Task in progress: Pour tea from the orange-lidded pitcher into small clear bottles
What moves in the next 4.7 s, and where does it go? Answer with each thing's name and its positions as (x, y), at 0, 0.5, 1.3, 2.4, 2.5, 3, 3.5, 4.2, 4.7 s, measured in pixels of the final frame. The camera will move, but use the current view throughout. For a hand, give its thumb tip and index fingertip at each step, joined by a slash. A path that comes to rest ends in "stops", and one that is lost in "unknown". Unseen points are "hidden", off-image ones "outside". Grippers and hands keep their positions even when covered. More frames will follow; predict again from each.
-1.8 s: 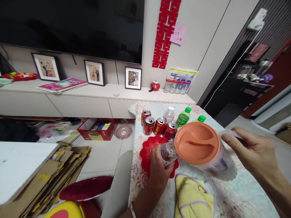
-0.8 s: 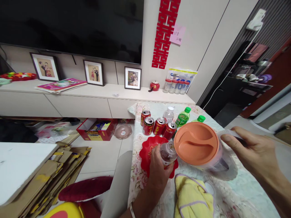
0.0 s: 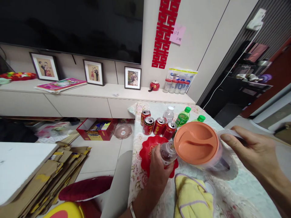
pitcher with orange lid: (202, 150) (203, 150) (203, 150) (203, 150) (203, 150) (201, 150) (199, 145) (203, 147) (205, 147)
right hand: (220, 135)/(235, 147) (220, 134)/(233, 146) (220, 134)/(232, 146) (221, 135)/(234, 147) (221, 135)/(233, 147) (221, 136)/(233, 150) (224, 136)/(229, 150) (230, 142)/(228, 155) (234, 150)/(233, 149)

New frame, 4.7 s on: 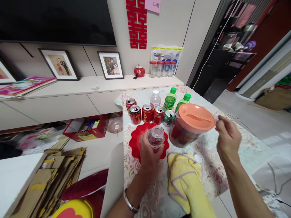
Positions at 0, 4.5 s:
yellow cloth with lilac trim: (187, 183) (171, 160)
right hand: (218, 122)/(217, 121) (168, 164)/(169, 149)

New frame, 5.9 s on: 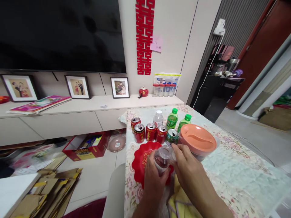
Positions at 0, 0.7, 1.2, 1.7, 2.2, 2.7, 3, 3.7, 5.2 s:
small clear bottle with white label: (162, 159) (162, 161) (162, 161) (162, 160) (161, 162) (161, 161) (161, 161) (161, 161) (149, 148)
white bottle cap: (173, 154) (164, 152) (164, 152) (163, 152) (161, 153) (162, 152) (164, 151) (164, 151) (148, 132)
left hand: (164, 166)/(155, 152) (163, 166)/(155, 152) (163, 166)/(155, 152) (163, 167)/(156, 152) (163, 168)/(156, 152) (164, 168)/(156, 152) (164, 167)/(156, 152) (164, 168)/(155, 152) (158, 157)/(149, 147)
right hand: (178, 158)/(169, 147) (169, 154)/(158, 148) (168, 154)/(163, 154) (172, 156)/(159, 152) (172, 157)/(160, 155) (170, 156)/(161, 155) (166, 155)/(162, 152) (167, 155)/(162, 154) (173, 179)/(170, 169)

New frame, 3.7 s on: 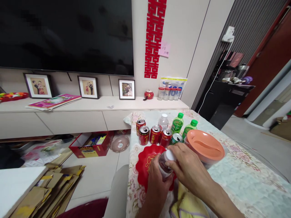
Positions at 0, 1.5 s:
small clear bottle with white label: (165, 165) (155, 151)
white bottle cap: (170, 155) (154, 134)
left hand: (168, 172)/(160, 155) (164, 161)/(154, 150)
right hand: (172, 159)/(168, 157) (179, 185)/(176, 174)

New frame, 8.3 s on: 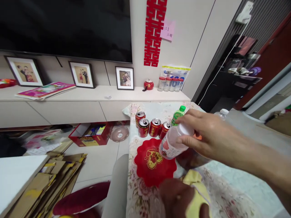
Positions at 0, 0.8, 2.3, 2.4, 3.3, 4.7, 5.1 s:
pitcher with orange lid: (193, 156) (193, 156) (193, 156) (193, 156) (207, 150) (204, 152) (200, 152)
small clear bottle with pink label: (174, 142) (163, 156) (159, 151) (159, 151) (161, 152) stops
white bottle cap: (185, 129) (166, 151) (212, 194) (212, 187) (208, 182) stops
right hand: (177, 133)/(177, 130) (173, 155)/(165, 155) (213, 197)/(206, 180) (209, 188)/(206, 176) (226, 151)/(219, 147) (225, 140)/(222, 150) (220, 137)/(223, 148)

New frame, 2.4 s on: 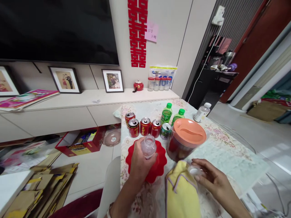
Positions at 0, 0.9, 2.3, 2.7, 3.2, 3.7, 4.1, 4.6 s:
pitcher with orange lid: (186, 139) (187, 139) (179, 140) (175, 141) stops
left hand: (153, 152)/(145, 138) (155, 153)/(146, 139) (155, 157)/(148, 144) stops
right hand: (193, 174)/(191, 164) (206, 140)/(202, 137) (202, 129)/(202, 138) (198, 127)/(202, 136) (196, 127)/(202, 135) (195, 124)/(203, 133) (193, 124)/(202, 133) (192, 123)/(200, 131)

